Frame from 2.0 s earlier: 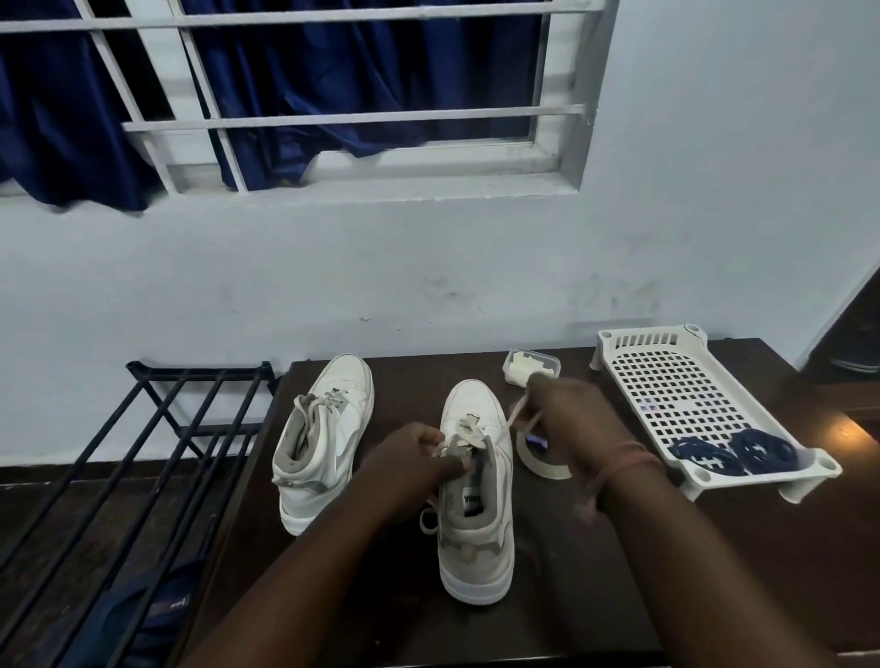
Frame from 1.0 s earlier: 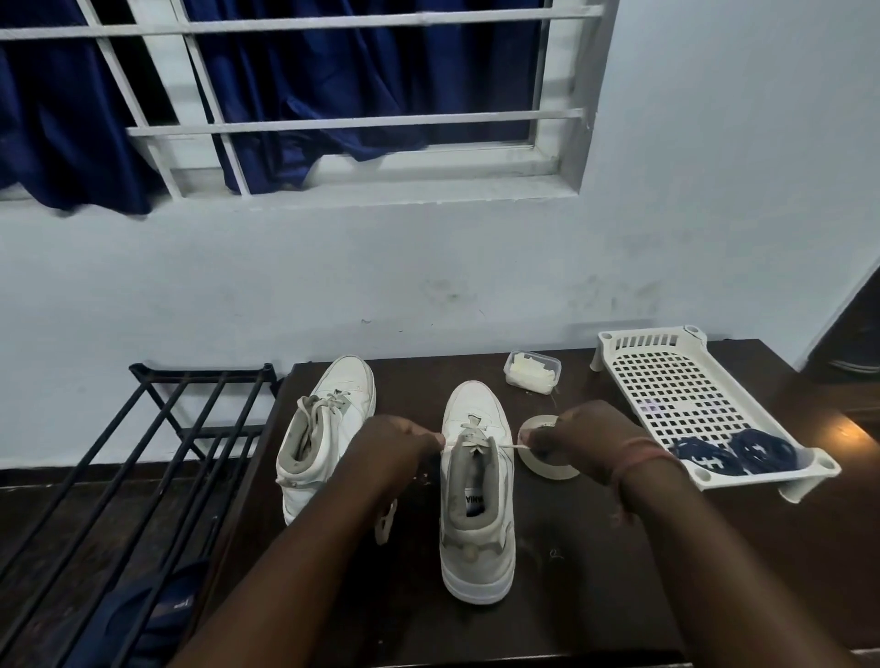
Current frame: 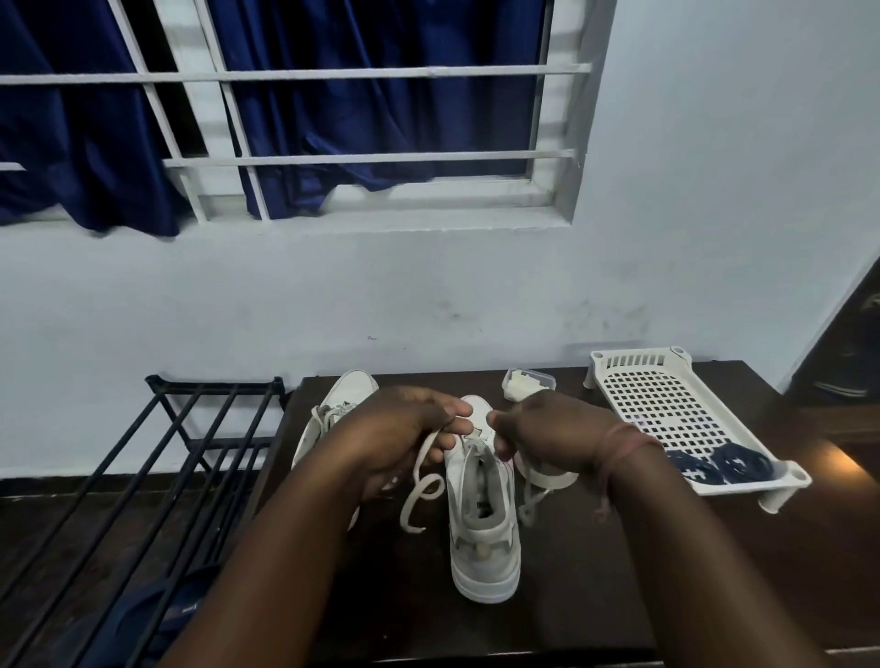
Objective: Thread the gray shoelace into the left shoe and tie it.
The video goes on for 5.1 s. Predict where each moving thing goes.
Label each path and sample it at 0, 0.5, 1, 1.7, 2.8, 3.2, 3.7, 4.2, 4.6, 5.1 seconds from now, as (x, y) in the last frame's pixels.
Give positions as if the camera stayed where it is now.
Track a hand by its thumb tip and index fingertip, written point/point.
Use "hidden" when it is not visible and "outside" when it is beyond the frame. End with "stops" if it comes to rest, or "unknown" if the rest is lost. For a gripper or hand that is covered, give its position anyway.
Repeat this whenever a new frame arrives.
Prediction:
gray shoelace: (472, 438) (468, 430) (473, 421) (488, 318) (489, 257) (480, 288) (492, 320) (503, 388) (469, 430) (479, 437)
left hand: (444, 415)/(466, 417) (432, 350)/(456, 338) (417, 359)/(470, 301) (466, 172)/(492, 202) (481, 69)/(500, 92) (462, 99)/(494, 118) (495, 121)/(523, 126) (464, 328)/(480, 322) (464, 461)/(480, 455) (476, 430)/(491, 441)
right hand: (488, 412)/(496, 452) (479, 348)/(473, 379) (532, 292)/(516, 280) (514, 135)/(499, 169) (511, 62)/(492, 62) (507, 190)/(492, 199) (471, 423)/(452, 430) (453, 423)/(445, 432) (453, 420)/(456, 435) (484, 408)/(496, 429)

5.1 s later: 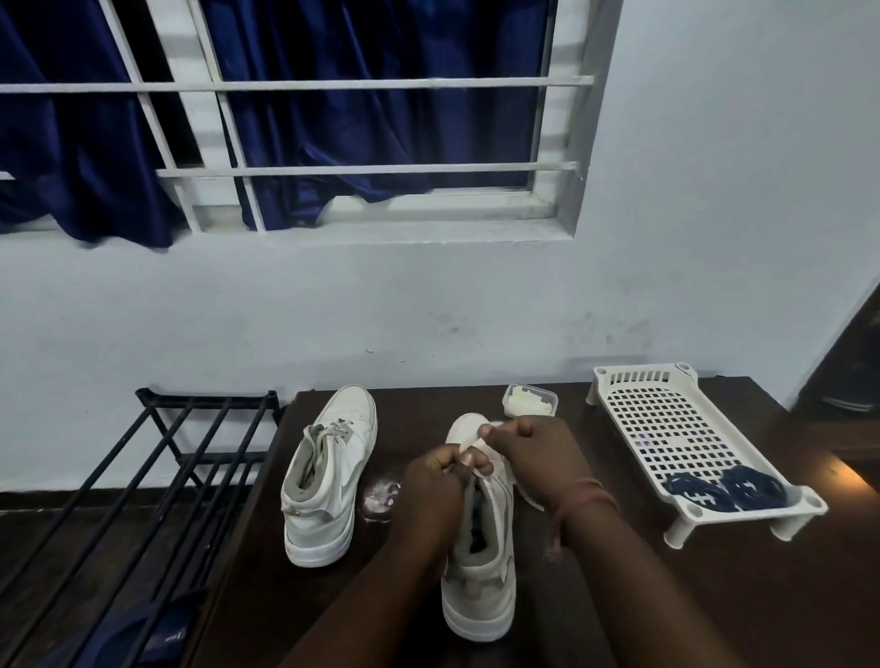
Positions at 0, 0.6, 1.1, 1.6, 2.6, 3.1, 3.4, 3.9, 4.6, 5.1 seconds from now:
gray shoelace: (478, 461) (470, 463) (467, 458) (477, 448) (468, 465) (468, 459) (472, 456) (470, 460) (460, 474) (460, 474)
left hand: (475, 453)/(491, 466) (455, 450)/(471, 458) (464, 456)/(481, 443) (481, 438)/(492, 458) (447, 431)/(467, 455) (460, 435)/(471, 460) (472, 437)/(480, 462) (478, 476)/(468, 463) (458, 534)/(452, 526) (479, 549)/(463, 530)
right hand: (484, 429)/(496, 452) (480, 453)/(482, 466) (481, 462)/(476, 466) (494, 440)/(486, 446) (483, 456)/(470, 459) (477, 461)/(465, 454) (478, 453)/(475, 467) (475, 466)/(477, 449) (475, 506)/(475, 490) (489, 536)/(482, 545)

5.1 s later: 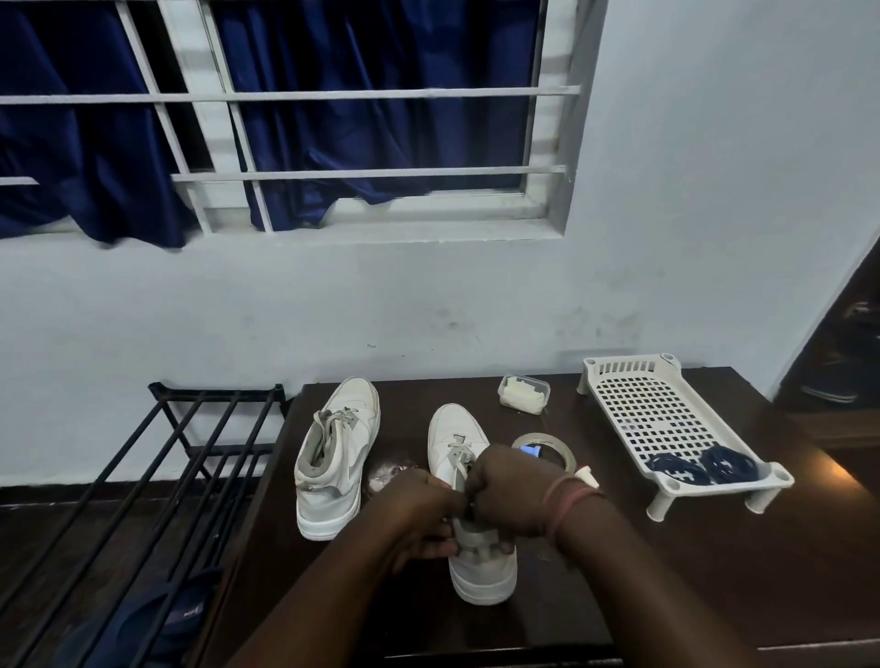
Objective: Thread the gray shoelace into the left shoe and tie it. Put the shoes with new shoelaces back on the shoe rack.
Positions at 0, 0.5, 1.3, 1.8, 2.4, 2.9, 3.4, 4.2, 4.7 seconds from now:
white high-top sneaker: (472, 512) (469, 507) (425, 474) (322, 484) (196, 497) (192, 516) (187, 516) (160, 529) (160, 529)
white high-top sneaker: (335, 457) (335, 457) (351, 487) (224, 527) (78, 573) (94, 594) (97, 595) (107, 593) (107, 593)
gray shoelace: (459, 453) (459, 453) (410, 438) (264, 463) (90, 493) (96, 511) stops
left hand: (476, 516)/(461, 500) (444, 498)/(453, 493) (341, 484)/(338, 498) unknown
right hand: (485, 504)/(478, 514) (480, 503)/(490, 520) (399, 471)/(413, 481) unknown

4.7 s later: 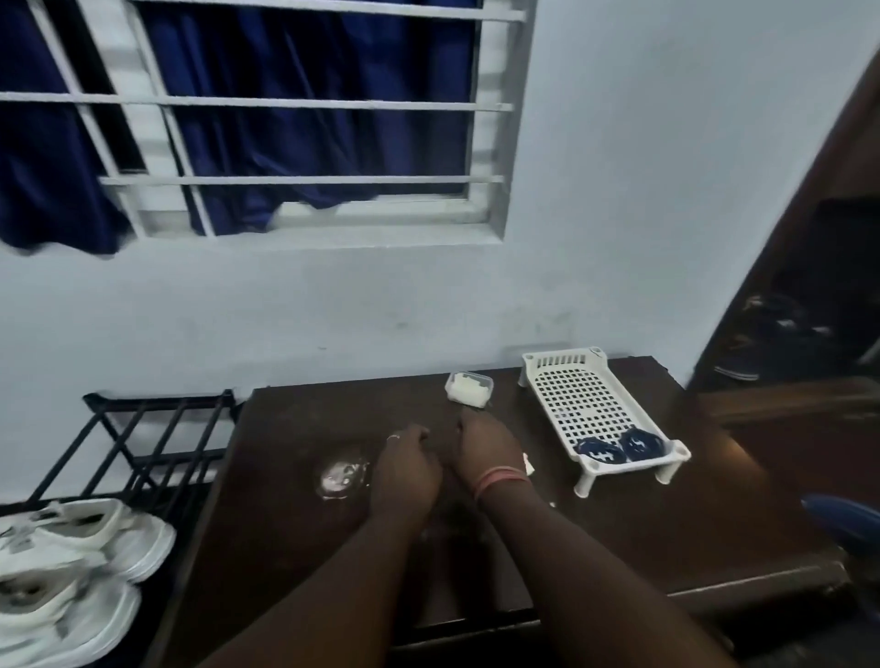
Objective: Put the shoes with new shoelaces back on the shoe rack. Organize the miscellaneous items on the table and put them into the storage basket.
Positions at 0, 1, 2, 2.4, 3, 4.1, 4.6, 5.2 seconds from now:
cream plastic cap: (528, 464) (522, 451) (574, 420) stops
blue plastic cap: (475, 443) (484, 439) (490, 437) (509, 408) (576, 402) stops
left hand: (426, 453)/(428, 431) (478, 446)/(479, 432) (483, 442)/(480, 440) (508, 416)/(506, 410) (521, 405)/(529, 405) (557, 421)/(563, 434) (548, 422)/(549, 413) (538, 401)/(536, 421)
right hand: (457, 431)/(458, 430) (526, 456)/(527, 451) (579, 424)/(567, 410) (579, 408)/(566, 393) (573, 407)/(572, 397) (647, 429)/(657, 425) (656, 426)/(667, 421) (658, 427)/(665, 425)

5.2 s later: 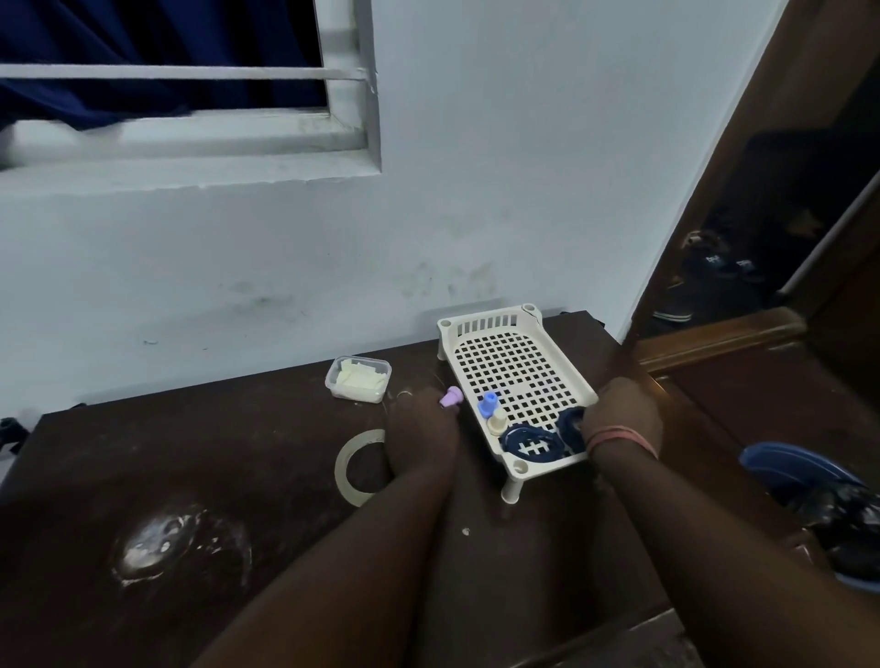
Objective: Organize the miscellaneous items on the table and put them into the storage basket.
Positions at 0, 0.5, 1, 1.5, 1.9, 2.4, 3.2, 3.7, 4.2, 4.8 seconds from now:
pink plastic cap: (451, 397) (440, 383) (467, 374) (461, 385) hidden hidden (459, 400) stops
roll of clear tape: (369, 467) (369, 467) (369, 467) (369, 467) (369, 467) (360, 480) (478, 336) (487, 354) stops
white plastic storage basket: (521, 387) (501, 398) stops
left hand: (445, 389)/(444, 415) (440, 377)/(441, 394) (466, 384)/(470, 378) (420, 392)/(432, 378) (369, 399)/(378, 385) (343, 456)/(349, 453) (436, 347)/(450, 353) (449, 358)/(459, 365) (414, 345)/(427, 341) (324, 355)/(333, 361)
right hand: (595, 406)/(603, 401) (581, 400)/(581, 398) (473, 373)/(473, 374) (466, 381)/(466, 380) (469, 410)/(457, 402) (442, 377)/(438, 385) (519, 346)/(511, 355) (518, 353)/(514, 357) (505, 335)/(497, 338) (383, 365)/(391, 359)

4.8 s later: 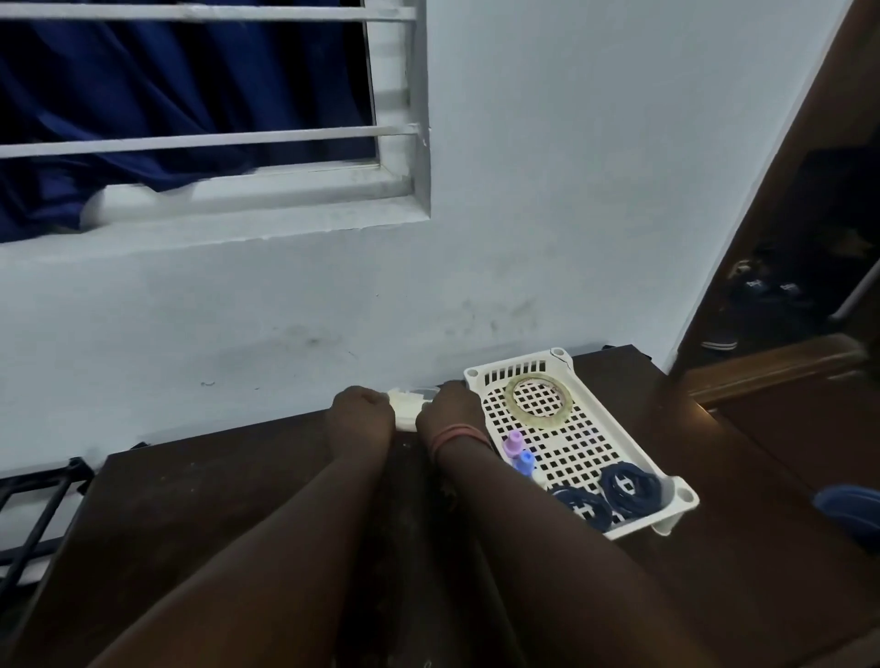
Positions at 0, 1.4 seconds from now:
left hand: (376, 397)/(384, 403) (504, 418)/(508, 421)
right hand: (434, 407)/(441, 400) (596, 416)/(588, 409)

